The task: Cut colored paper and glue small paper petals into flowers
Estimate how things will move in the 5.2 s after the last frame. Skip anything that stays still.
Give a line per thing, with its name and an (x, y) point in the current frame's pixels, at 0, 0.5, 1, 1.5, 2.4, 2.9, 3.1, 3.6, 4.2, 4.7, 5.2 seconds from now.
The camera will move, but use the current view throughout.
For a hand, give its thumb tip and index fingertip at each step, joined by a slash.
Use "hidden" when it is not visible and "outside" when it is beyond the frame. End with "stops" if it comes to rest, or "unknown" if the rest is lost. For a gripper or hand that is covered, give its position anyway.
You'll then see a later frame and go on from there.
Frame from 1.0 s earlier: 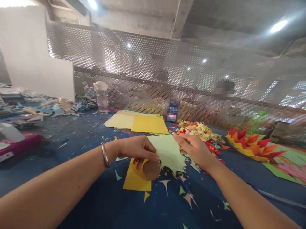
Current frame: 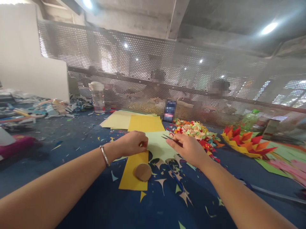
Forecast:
small thread snips: (172, 140) (171, 144) (170, 151) (170, 154) (169, 154) (170, 147) (170, 147) (170, 147) (170, 147) (168, 146) (168, 145)
light green paper sheet: (160, 145) (158, 144) (157, 143) (158, 137) (145, 127) stops
left hand: (145, 149)/(145, 149) (148, 146)/(149, 141) (156, 162)/(152, 149) (149, 144)/(150, 140) (152, 146)/(153, 147) (151, 148)/(151, 145) (147, 149)/(151, 142) (145, 145)/(150, 150) (145, 141)/(148, 142) (148, 141)/(148, 142) (146, 136)/(145, 137)
right hand: (169, 141)/(180, 147) (168, 145)/(178, 151) (168, 155)/(177, 156) (167, 160)/(174, 160) (172, 158)/(173, 160) (172, 151)/(176, 155) (172, 151)/(176, 154) (172, 150)/(176, 153) (172, 150)/(176, 153) (170, 149)/(173, 152) (169, 147)/(173, 150)

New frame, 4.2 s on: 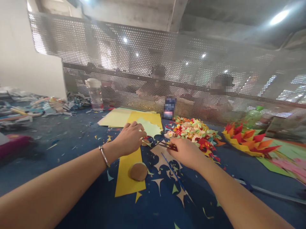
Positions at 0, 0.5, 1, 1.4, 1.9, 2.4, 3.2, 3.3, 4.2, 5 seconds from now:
small thread snips: (168, 146) (166, 146) (166, 144) (172, 143) (175, 137) (178, 137) (186, 131) (186, 132) (184, 133) (182, 132)
small round cardboard template: hidden (143, 147) (143, 147) (143, 147) (143, 147) (143, 147) (143, 147) (143, 147) (150, 143) (166, 141)
peach paper piece: (162, 155) (162, 155) (162, 155) (162, 155) (165, 153) (165, 140) (160, 128) (163, 134) (168, 133) (169, 130)
left hand: (142, 140)/(145, 141) (145, 141)/(145, 141) (143, 135)/(142, 136) (147, 147)/(145, 141) (159, 150)/(152, 147) (159, 140)/(155, 141) (156, 131)/(155, 134) (157, 135)/(154, 138) (150, 146)/(149, 143) (165, 144)/(158, 141)
right hand: (170, 149)/(174, 152) (168, 148)/(171, 151) (167, 147)/(171, 150) (169, 144)/(173, 148) (173, 139)/(177, 144) (174, 139)/(180, 144) (179, 130)/(179, 134) (178, 131)/(178, 133) (177, 134)/(178, 138) (176, 133)/(175, 137)

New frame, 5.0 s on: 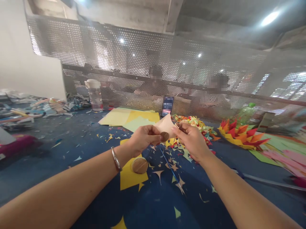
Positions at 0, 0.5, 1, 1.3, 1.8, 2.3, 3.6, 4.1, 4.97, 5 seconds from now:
small thread snips: (179, 127) (170, 131) (167, 136) (167, 136) (171, 128) (169, 129) (168, 128) stops
small round cardboard template: (164, 136) (161, 134) (157, 134) (157, 133) (155, 127) (159, 127) stops
peach paper piece: (167, 125) (159, 123) (160, 122) (161, 122) (154, 116) (156, 117) (158, 116) (161, 116) (164, 116) (164, 116)
left hand: (164, 138)/(157, 136) (161, 134)/(154, 123) (159, 132)/(162, 132) (159, 132)/(162, 133) (156, 127)/(154, 127) (160, 127)/(159, 126) (161, 127)/(162, 132) (161, 127)/(155, 125) (160, 126)/(150, 121) (160, 126)/(150, 121)
right hand: (173, 127)/(173, 132) (167, 135)/(168, 128) (164, 141)/(163, 131) (164, 142)/(162, 132) (168, 131)/(170, 136) (169, 129)/(172, 139) (169, 129)/(174, 140) stops

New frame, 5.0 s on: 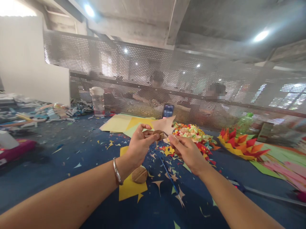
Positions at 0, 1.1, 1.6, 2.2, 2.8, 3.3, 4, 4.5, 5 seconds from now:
small round cardboard template: (159, 135) (160, 135) (161, 137) (161, 137) (161, 138) (162, 139) stops
peach paper piece: (165, 126) (166, 125) (169, 127) (170, 130) (171, 131) (171, 131) (170, 133) (169, 135) (168, 135)
left hand: (161, 135)/(151, 129) (163, 135)/(154, 130) (163, 137)/(154, 130) (162, 137)/(154, 129) (163, 138)/(155, 130) (163, 138)/(154, 132) (163, 139)/(155, 130) stops

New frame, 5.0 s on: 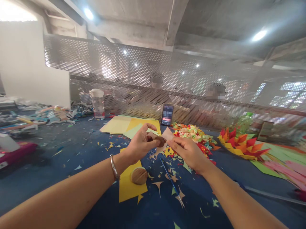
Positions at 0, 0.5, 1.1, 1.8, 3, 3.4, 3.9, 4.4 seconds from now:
peach paper piece: (167, 136) (171, 151) (172, 154) stops
left hand: (161, 142)/(156, 131) (162, 143)/(156, 132) (166, 152)/(162, 139) (162, 137)/(159, 138) (163, 140)/(161, 141) (163, 140)/(160, 139) (163, 139)/(162, 140) (164, 140)/(163, 140)
right hand: (169, 142)/(180, 153) (171, 138)/(175, 149) (165, 148)/(167, 149) (172, 136)/(171, 146) (171, 138)/(176, 151) (172, 138)/(178, 151) stops

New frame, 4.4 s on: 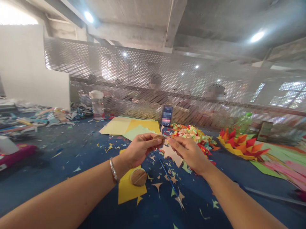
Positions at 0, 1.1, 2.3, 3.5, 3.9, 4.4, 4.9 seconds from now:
small thread snips: (168, 139) (167, 141) (166, 143) (168, 143) (170, 146) (169, 150) (169, 151)
small round cardboard template: (159, 140) (159, 142) (157, 145) (159, 153) (158, 169) (155, 167) (151, 166)
left hand: (163, 141)/(162, 141) (162, 142)/(162, 144) (161, 148)/(163, 149) (164, 161)/(165, 157) (163, 177)/(159, 170) (155, 170)/(153, 162) (139, 186)/(144, 177)
right hand: (170, 140)/(178, 152) (169, 142)/(178, 154) (167, 146)/(175, 156) (167, 144)/(178, 153) (167, 147)/(178, 155) (165, 151)/(178, 159) (166, 153)/(177, 160)

